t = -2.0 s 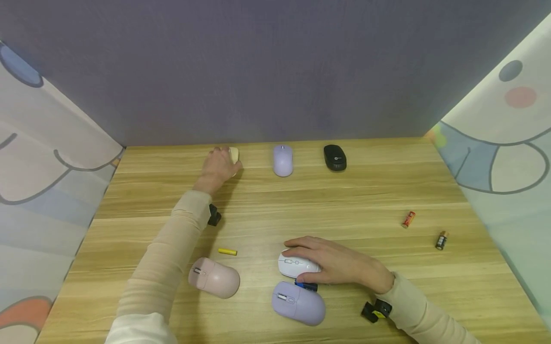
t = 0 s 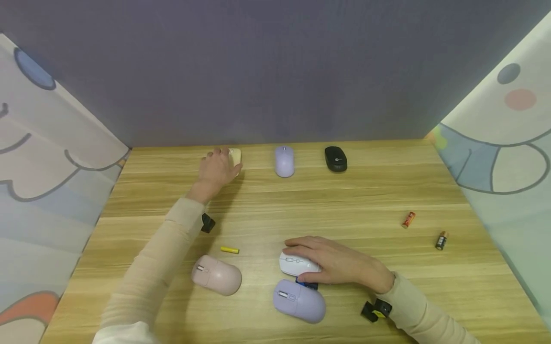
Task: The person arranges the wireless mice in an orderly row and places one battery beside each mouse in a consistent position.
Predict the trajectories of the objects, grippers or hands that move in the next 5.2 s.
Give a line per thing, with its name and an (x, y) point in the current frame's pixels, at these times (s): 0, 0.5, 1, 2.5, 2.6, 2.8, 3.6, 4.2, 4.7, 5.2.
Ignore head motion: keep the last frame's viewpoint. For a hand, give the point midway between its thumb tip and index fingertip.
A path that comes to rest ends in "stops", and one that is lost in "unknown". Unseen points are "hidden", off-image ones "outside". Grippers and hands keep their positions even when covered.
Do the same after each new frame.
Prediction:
left hand: (230, 158) (230, 167) (225, 189) (223, 262) (223, 267) (220, 271) (220, 278) stops

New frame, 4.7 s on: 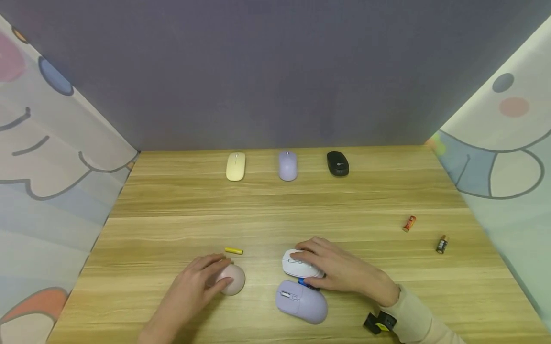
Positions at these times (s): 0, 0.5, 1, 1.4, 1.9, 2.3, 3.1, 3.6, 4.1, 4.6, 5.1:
white wireless mouse: (304, 264) (304, 263) (305, 258) (307, 241) (315, 220) (321, 211) (335, 199) (343, 196) (347, 195) stops
right hand: (297, 276) (297, 274) (299, 269) (303, 250) (313, 226) (319, 216) (335, 200) (344, 196) (347, 194) stops

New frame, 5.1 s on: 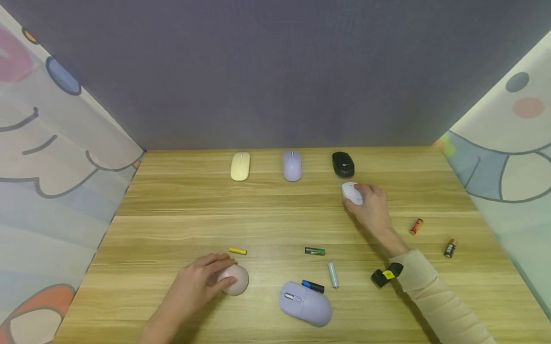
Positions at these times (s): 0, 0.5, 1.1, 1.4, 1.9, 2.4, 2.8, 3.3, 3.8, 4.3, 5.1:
right hand: (354, 196) (354, 196) (354, 195) (353, 195) (353, 195) (352, 196) (346, 200) (326, 217) (306, 248) (296, 277) (293, 327)

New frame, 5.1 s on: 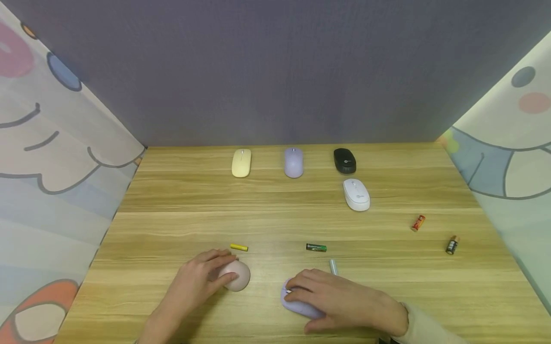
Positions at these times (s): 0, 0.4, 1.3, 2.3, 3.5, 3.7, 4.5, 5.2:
large purple wireless mouse: (307, 299) (307, 299) (307, 299) (306, 283) (304, 217) (305, 212) (305, 206) (303, 204)
right hand: (295, 323) (297, 316) (294, 312) (295, 295) (296, 219) (298, 214) (299, 202) (297, 198)

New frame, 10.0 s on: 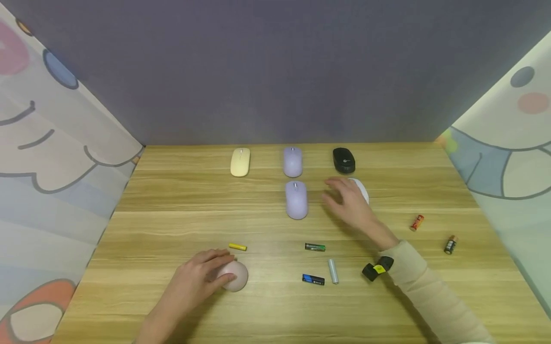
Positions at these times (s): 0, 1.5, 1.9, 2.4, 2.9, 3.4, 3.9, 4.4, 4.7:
pink wireless mouse: (226, 273) (210, 275) (206, 275) (201, 270) (198, 256) (205, 228) (217, 209) (226, 200) (230, 198)
left hand: (230, 275) (216, 276) (209, 269) (195, 265) (191, 255) (199, 228) (211, 207) (222, 197) (225, 194)
right hand: (326, 190) (348, 193) stops

